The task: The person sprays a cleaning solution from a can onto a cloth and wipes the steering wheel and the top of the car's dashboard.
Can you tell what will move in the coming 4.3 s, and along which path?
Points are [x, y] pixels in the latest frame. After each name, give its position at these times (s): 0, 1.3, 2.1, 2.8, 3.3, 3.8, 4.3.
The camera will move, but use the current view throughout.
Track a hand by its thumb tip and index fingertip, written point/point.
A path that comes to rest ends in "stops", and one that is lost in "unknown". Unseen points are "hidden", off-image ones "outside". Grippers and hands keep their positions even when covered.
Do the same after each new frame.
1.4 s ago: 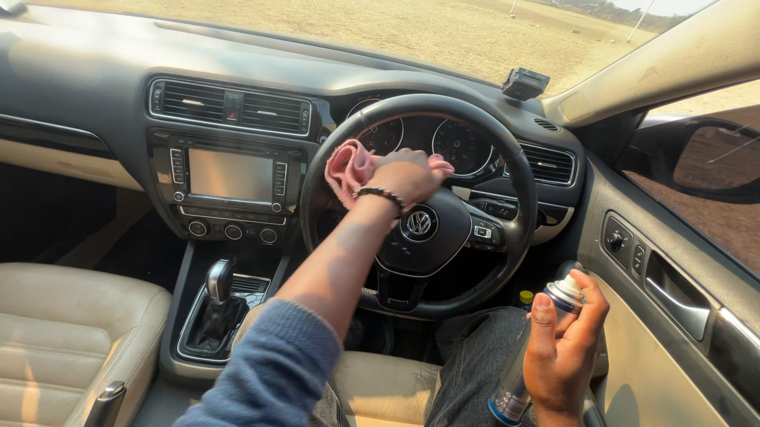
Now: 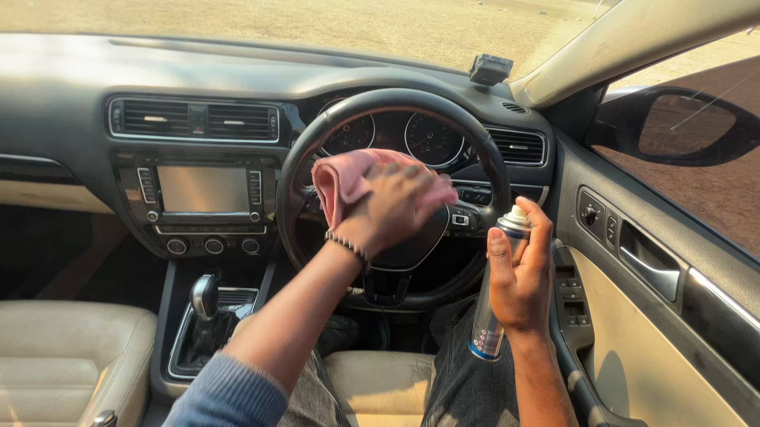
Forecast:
pink cloth: [356, 180] [327, 173] [323, 174] [386, 230] [350, 162] [379, 282] [285, 165]
aerosol spray can: [499, 285] [452, 295] [467, 302] [466, 303] [473, 305] [470, 314] [451, 312]
left hand: [443, 200]/[434, 182] [394, 163]/[373, 168] [381, 173]/[370, 167] [417, 272]/[433, 247] [412, 173]/[403, 161] [394, 321]/[406, 297] [317, 195]/[305, 161]
right hand: [494, 231]/[516, 203] [436, 244]/[454, 208] [456, 247]/[476, 213] [457, 252]/[479, 219] [468, 253]/[491, 221] [462, 260]/[484, 226] [441, 260]/[459, 225]

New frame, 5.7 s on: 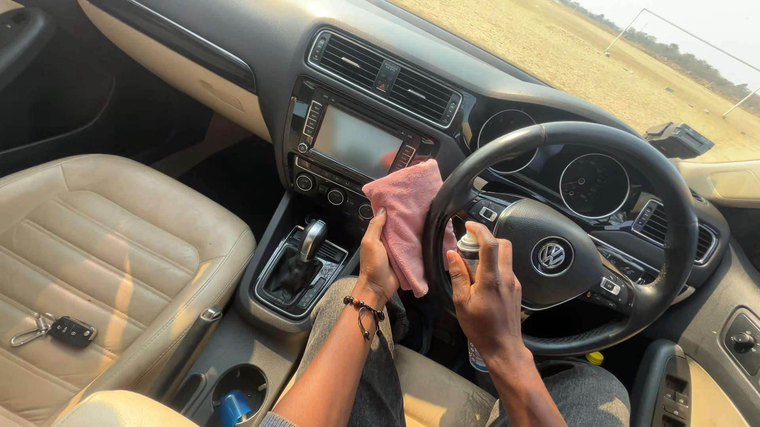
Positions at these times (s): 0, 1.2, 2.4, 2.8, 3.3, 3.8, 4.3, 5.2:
pink cloth: [406, 219] [429, 281] [437, 190] [435, 280] [422, 242] stops
aerosol spray can: [475, 301] [548, 344] [548, 339] [532, 335] [509, 324] [495, 321] stops
left hand: [379, 209]/[406, 202] [439, 274]/[444, 277] [450, 184]/[444, 163] [422, 251]/[438, 244] [419, 208]/[434, 209] [425, 217]/[436, 219] stops
right hand: [452, 254]/[471, 224] [555, 289]/[583, 267] [548, 285]/[573, 261] [536, 279]/[561, 256] [510, 273]/[533, 248] [494, 269]/[519, 244] stops

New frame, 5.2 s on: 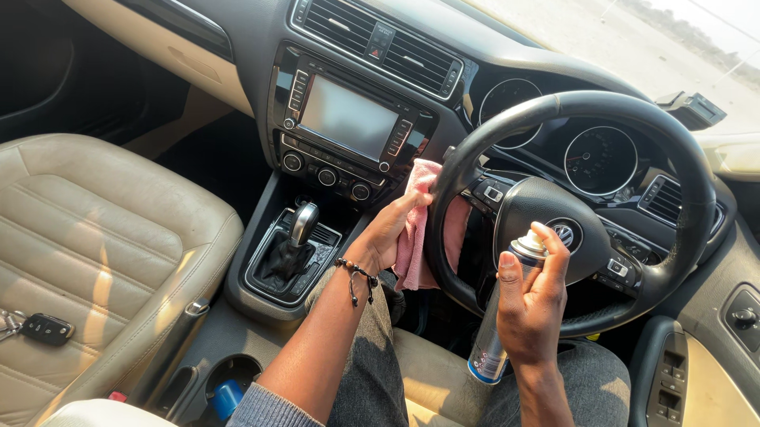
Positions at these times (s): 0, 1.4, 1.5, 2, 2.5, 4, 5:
aerosol spray can: [505, 311] [508, 313] [509, 314] [508, 314] [509, 313] [490, 302] [466, 279]
left hand: [426, 196]/[438, 199] [428, 196]/[438, 200] [428, 194]/[438, 200] [428, 196]/[440, 199] [429, 194]/[441, 198] [422, 219]/[434, 198] [400, 185]/[422, 175]
right hand: [506, 255]/[530, 228] [510, 258]/[534, 232] [510, 258]/[535, 231] [509, 259]/[534, 232] [510, 258]/[536, 232] [474, 249]/[500, 216] [441, 229]/[457, 199]

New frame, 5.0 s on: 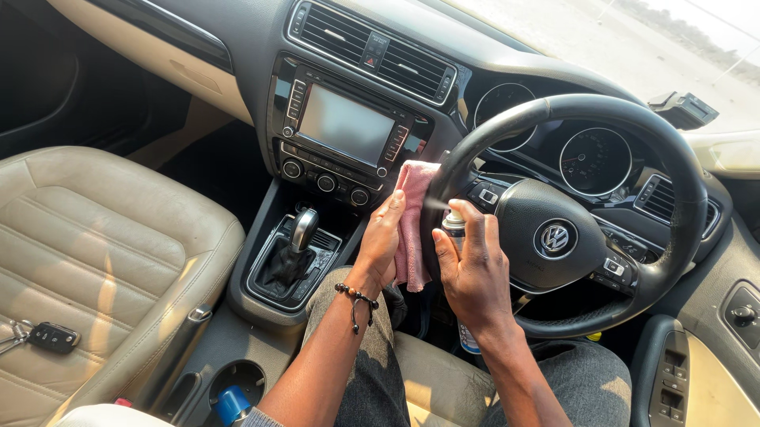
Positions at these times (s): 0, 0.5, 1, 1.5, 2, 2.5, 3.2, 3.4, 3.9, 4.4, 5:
pink cloth: [413, 221] [425, 201] [428, 213] [523, 109] [434, 204] [607, 108] [629, 120] [581, 118] [666, 167] [561, 119] [627, 117]
aerosol spray can: [464, 282] [488, 306] [541, 329] [568, 347] [591, 360] [661, 252] [671, 264] [697, 301] [720, 323] [723, 338] [729, 345]
left hand: [399, 192]/[420, 181] [433, 214]/[424, 175] [455, 252]/[450, 216] [516, 144]/[589, 100] [457, 236]/[459, 197] [651, 84]/[672, 93] [673, 84]/[649, 114] [594, 128]/[606, 95] [674, 212]/[721, 224] [565, 141]/[586, 87] [669, 163]/[705, 128]
right hand: [438, 234]/[454, 204] [480, 247]/[506, 221] [553, 272]/[577, 247] [584, 290]/[608, 266] [609, 298]/[633, 275] [680, 182]/[724, 163] [708, 205]/[742, 189] [744, 248]/outside outside outside outside

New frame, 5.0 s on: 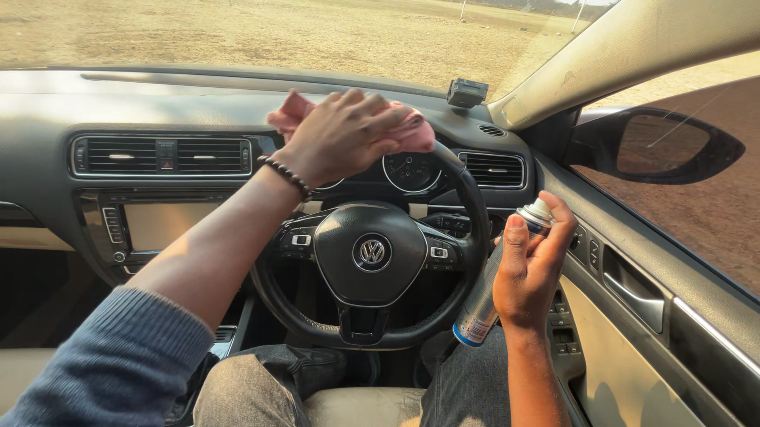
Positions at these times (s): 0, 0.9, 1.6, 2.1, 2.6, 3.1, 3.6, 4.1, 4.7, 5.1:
pink cloth: [354, 125] [430, 174] [444, 165] [435, 149] [433, 164] [448, 165] [454, 168] [379, 148] [442, 144] [464, 171]
aerosol spray can: [500, 275] [474, 280] [499, 301] [503, 300] [502, 298] [506, 305] [521, 320] [495, 320] [492, 310] [497, 310]
left hand: [403, 147]/[415, 110] [473, 159]/[460, 165] [450, 179]/[465, 172] [444, 179]/[477, 168] [455, 192]/[455, 175] [507, 215]/[478, 194] [492, 229]/[474, 192] [428, 104]/[401, 129] [507, 180]/[471, 176] [493, 239]/[471, 198]
right hand: [516, 219]/[539, 196] [478, 223]/[503, 202] [516, 249]/[539, 231] [521, 248]/[544, 230] [523, 248]/[542, 230] [532, 256]/[552, 240] [552, 270]/[573, 255] [510, 266]/[530, 247] [499, 261]/[520, 241] [498, 258]/[517, 239]

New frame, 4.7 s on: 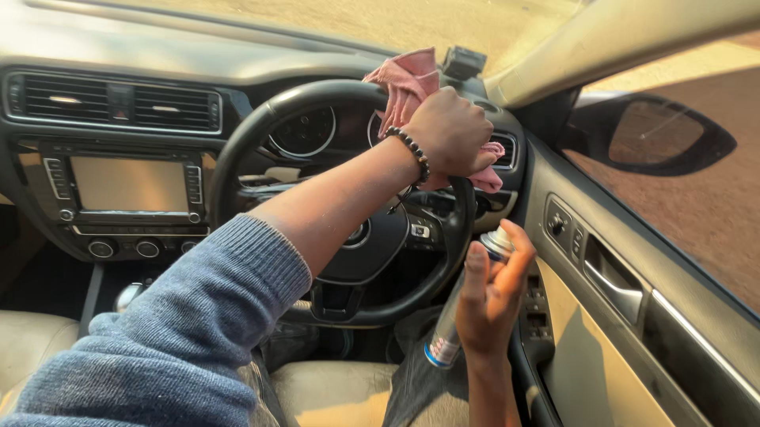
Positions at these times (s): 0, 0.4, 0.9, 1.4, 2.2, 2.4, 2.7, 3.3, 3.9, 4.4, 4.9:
pink cloth: [425, 113] [447, 145] [420, 102] [429, 167] [356, 129] [398, 176] [407, 224] [401, 228] [449, 184] [427, 134] [448, 153]
aerosol spray can: [467, 299] [472, 300] [487, 281] [482, 319] [477, 329] [488, 327] [511, 329] [485, 325] [505, 318] [513, 320] [515, 325]
left hand: [493, 158]/[454, 151] [473, 222]/[453, 176] [436, 106]/[439, 82] [416, 155]/[419, 144] [306, 114]/[333, 102] [393, 193]/[428, 169] [417, 276]/[426, 261] [393, 276]/[426, 261] [459, 207]/[484, 167] [475, 169]/[467, 130] [478, 184]/[491, 140]
right hand: [478, 247]/[502, 226] [478, 244]/[500, 223] [475, 229]/[501, 203] [455, 258]/[504, 232] [454, 270]/[476, 245] [477, 268]/[499, 243] [514, 267]/[537, 248] [483, 264]/[501, 240] [512, 258]/[534, 238] [518, 259]/[539, 240] [521, 264]/[542, 246]

